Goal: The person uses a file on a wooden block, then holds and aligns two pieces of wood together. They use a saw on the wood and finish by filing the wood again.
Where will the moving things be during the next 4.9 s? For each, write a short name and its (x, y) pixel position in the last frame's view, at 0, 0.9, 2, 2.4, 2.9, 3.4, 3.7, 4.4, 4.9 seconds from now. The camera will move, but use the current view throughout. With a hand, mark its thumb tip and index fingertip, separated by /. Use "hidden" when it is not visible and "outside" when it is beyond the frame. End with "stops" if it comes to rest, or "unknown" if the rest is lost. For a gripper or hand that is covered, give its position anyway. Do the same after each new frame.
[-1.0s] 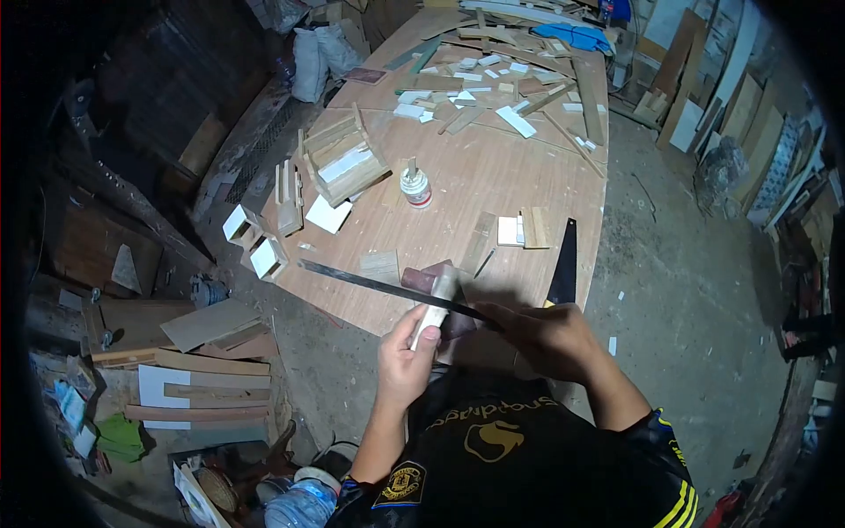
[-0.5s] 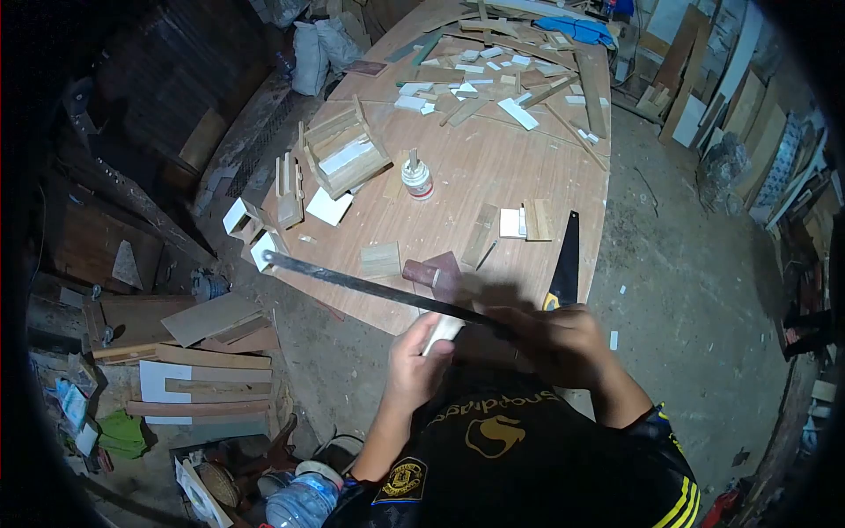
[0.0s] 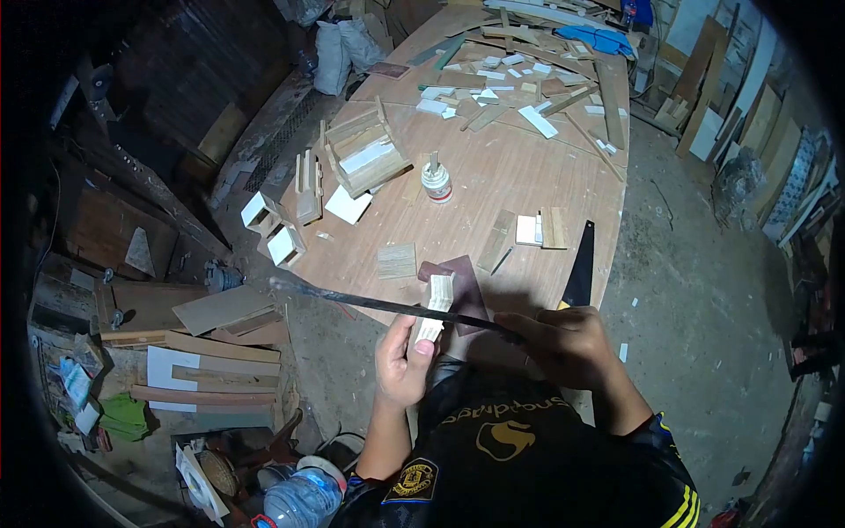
pale angled wooden block: (434, 309) (447, 306) (445, 307) (442, 308) (440, 305) (458, 304) (464, 307) (469, 314) (468, 313)
left hand: (424, 339)/(427, 307) (443, 333)/(431, 298) (444, 337)/(423, 299) (439, 333)/(428, 304) (442, 330)/(420, 298) (458, 329)/(442, 297) (464, 331)/(449, 301) (464, 339)/(449, 311) (476, 340)/(460, 314)
right hand: (526, 343)/(506, 315) (520, 352)/(502, 313) (536, 340)/(518, 312) (533, 343)/(504, 316) (522, 332)/(488, 308) (527, 330)/(493, 309) (530, 331)/(500, 308) (544, 338)/(515, 323) (542, 346)/(515, 317)

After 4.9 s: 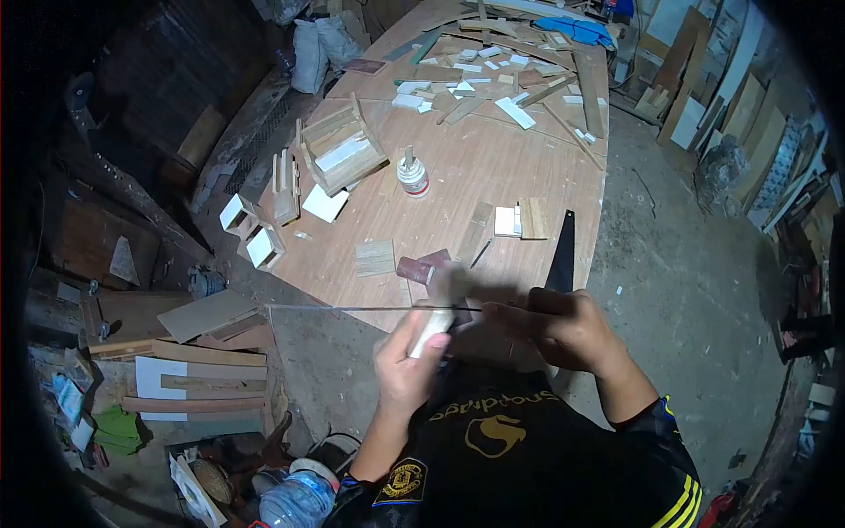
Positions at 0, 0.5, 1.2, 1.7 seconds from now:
thin dark hacksaw blade: (383, 309) (393, 301) (396, 297) (400, 297)
pale angled wooden block: (442, 308) (445, 301) (462, 310) (451, 306)

